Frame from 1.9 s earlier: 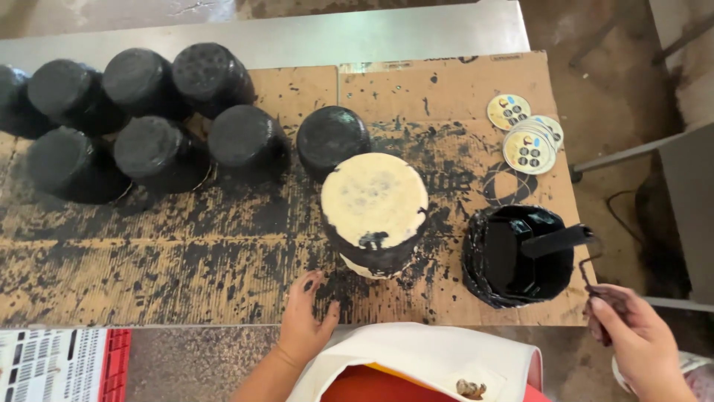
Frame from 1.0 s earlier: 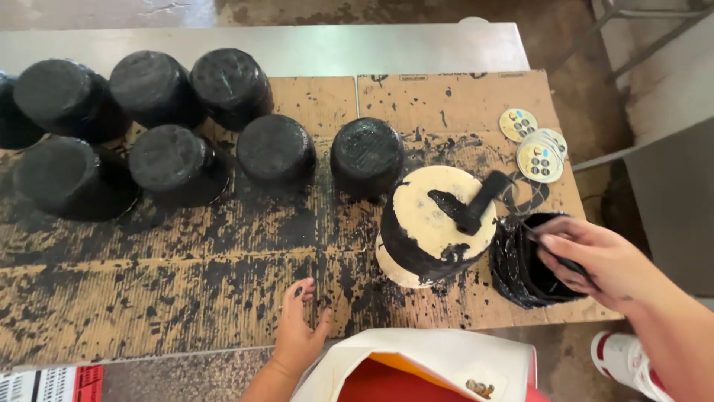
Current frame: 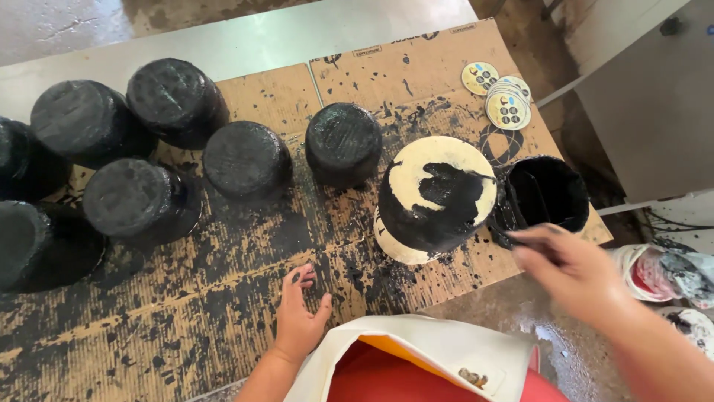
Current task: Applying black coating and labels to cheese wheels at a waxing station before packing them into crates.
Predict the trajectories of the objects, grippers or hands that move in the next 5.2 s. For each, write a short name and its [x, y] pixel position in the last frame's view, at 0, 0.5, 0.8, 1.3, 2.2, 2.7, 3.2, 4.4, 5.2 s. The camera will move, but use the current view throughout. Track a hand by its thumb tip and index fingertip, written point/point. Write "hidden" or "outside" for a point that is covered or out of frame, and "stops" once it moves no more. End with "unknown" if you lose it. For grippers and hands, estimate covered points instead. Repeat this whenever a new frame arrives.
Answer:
small black paint roller: [457, 212] [463, 222] [457, 216] [444, 204] [472, 186] [456, 218] [489, 175] [463, 100] [509, 180]
left hand: [326, 295]/[310, 266] [341, 288]/[321, 258] [367, 283]/[346, 253] [398, 276]/[367, 245] [431, 265]/[380, 238] [433, 265]/[384, 232] [435, 264]/[383, 230] [426, 266]/[393, 236] [393, 166]/[396, 157]
right hand: [517, 255]/[507, 237] [530, 263]/[519, 244] [520, 237]/[504, 222] [526, 196]/[510, 193] [543, 166]/[528, 166] [523, 203]/[508, 201] [554, 159]/[540, 153] [487, 156]/[477, 149] [547, 223]/[537, 209]

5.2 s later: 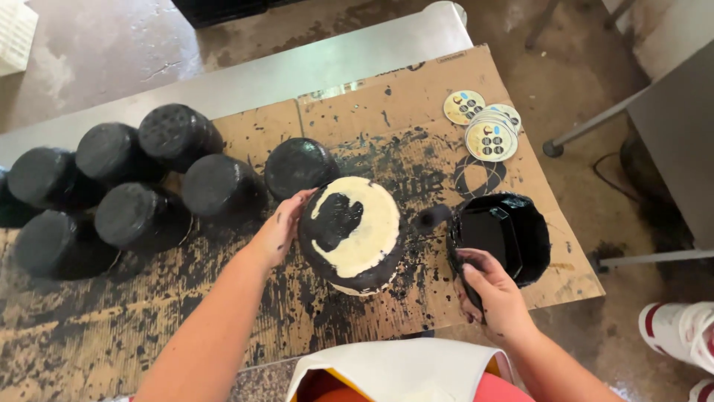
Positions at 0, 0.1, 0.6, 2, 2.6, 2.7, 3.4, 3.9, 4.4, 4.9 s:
small black paint roller: [431, 219] [420, 215] [321, 177] [382, 171] [398, 184] [389, 178] [310, 191] [325, 192] [361, 195] [355, 208]
left hand: [302, 200]/[321, 191] [300, 203]/[318, 194] [287, 221]/[306, 209] [266, 283]/[283, 260] [270, 305]/[284, 289] [273, 307]/[288, 292] [274, 312]/[289, 294] [280, 310]/[294, 294] [293, 311]/[304, 293] [299, 322]/[309, 300]
right hand: [467, 267]/[460, 251] [459, 260]/[451, 246] [380, 166]/[373, 168] [439, 179]/[432, 168] [455, 186]/[446, 175] [445, 178]/[446, 173] [369, 195]/[377, 188] [388, 201]/[390, 192] [421, 213]/[414, 199] [443, 228]/[400, 208]

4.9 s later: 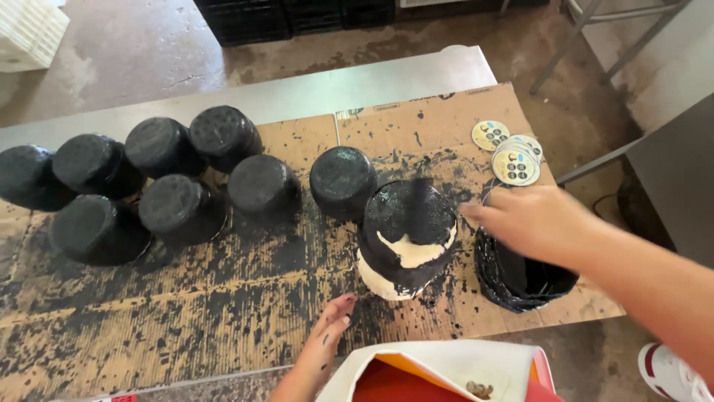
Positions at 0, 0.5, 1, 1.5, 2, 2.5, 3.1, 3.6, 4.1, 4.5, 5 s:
small black paint roller: [418, 209] [425, 227] [439, 235] [408, 247] [410, 246] [402, 232] [469, 210] [457, 240] [447, 213] [507, 211] [458, 264]
left hand: [349, 316]/[354, 298] [348, 330]/[351, 309] [365, 336]/[367, 312] [373, 343]/[374, 318] [375, 345]/[375, 320] [380, 341]/[379, 315] [371, 343]/[369, 319] [369, 337]/[367, 314] [366, 340]/[364, 316] [357, 346]/[354, 322] [364, 348]/[361, 323]
right hand: [503, 231]/[462, 211] [512, 242]/[470, 224] [521, 240]/[502, 223] [477, 261]/[462, 258] [481, 259]/[462, 246] [471, 241]/[455, 236] [503, 253]/[499, 272] [497, 277]/[486, 284] [485, 254]/[474, 263] [525, 266]/[508, 258] [507, 286]/[500, 274]

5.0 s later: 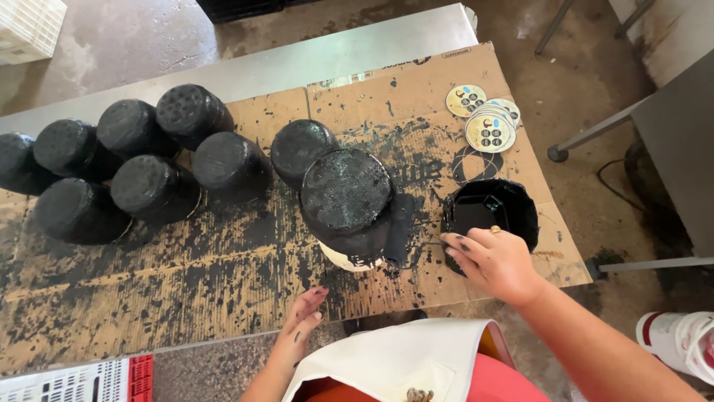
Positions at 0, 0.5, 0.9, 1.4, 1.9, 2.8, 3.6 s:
small black paint roller: [399, 228] [416, 222] [401, 228] [372, 250] [381, 249] [411, 177] [395, 192]
left hand: [321, 312]/[323, 289] [325, 315]/[326, 292] [328, 315]/[330, 291] [333, 317]/[337, 293] [337, 322]/[339, 300] [332, 328]/[333, 306] [291, 305]/[301, 283]
right hand: [447, 249]/[441, 236] [461, 240]/[458, 231] [441, 255]/[439, 247] [411, 271]/[409, 262] [413, 272]/[410, 262] [458, 213]/[456, 198] [433, 217]/[436, 208]

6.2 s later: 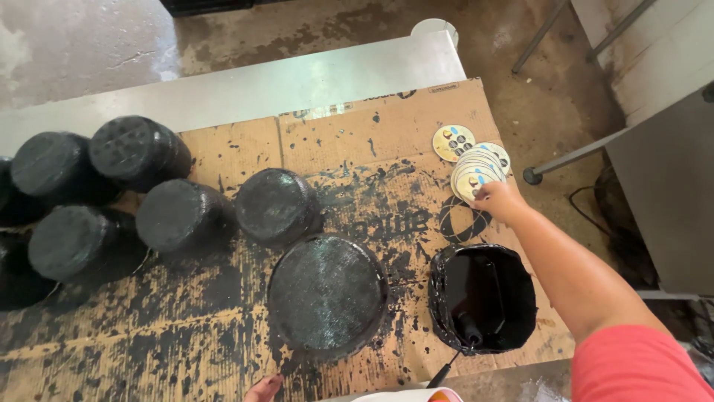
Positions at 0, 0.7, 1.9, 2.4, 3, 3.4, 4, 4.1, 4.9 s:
round cream cheese label: [476, 184] [290, 305] [316, 289] [314, 295] [313, 296] [320, 289] [312, 290] stops
right hand: [472, 206]/[477, 201] [339, 320]/[342, 316] [342, 295]/[330, 253] [367, 296]/[348, 295] [348, 300]/[339, 298] [366, 278]/[345, 280] [406, 278]/[385, 274] [391, 304]/[368, 298] [361, 301]/[338, 295]

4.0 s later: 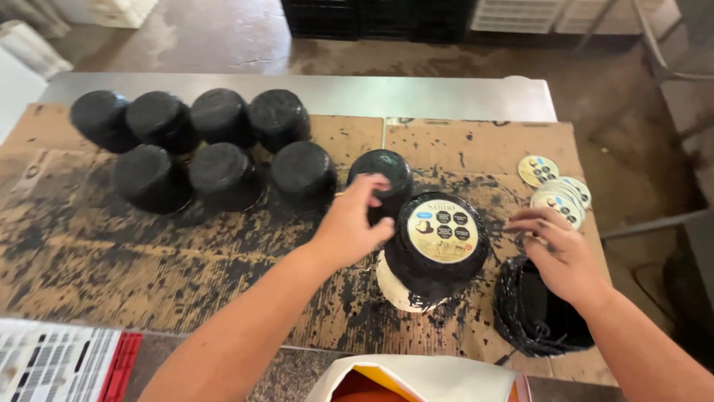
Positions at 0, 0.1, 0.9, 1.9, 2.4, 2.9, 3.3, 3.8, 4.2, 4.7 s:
cheese wheel with black coating: [438, 241] [438, 241] [438, 241] [436, 233] [279, 271] outside outside outside outside outside
round cream cheese label: [442, 230] [442, 230] [442, 230] [441, 230] [281, 269] outside outside outside outside outside
left hand: [394, 223]/[392, 187] [372, 227]/[368, 194] [351, 260]/[352, 229] [385, 216]/[397, 229] [206, 281]/[241, 279] outside outside outside outside outside
right hand: [523, 239]/[503, 235] [508, 256]/[487, 249] [488, 243]/[467, 236] unknown

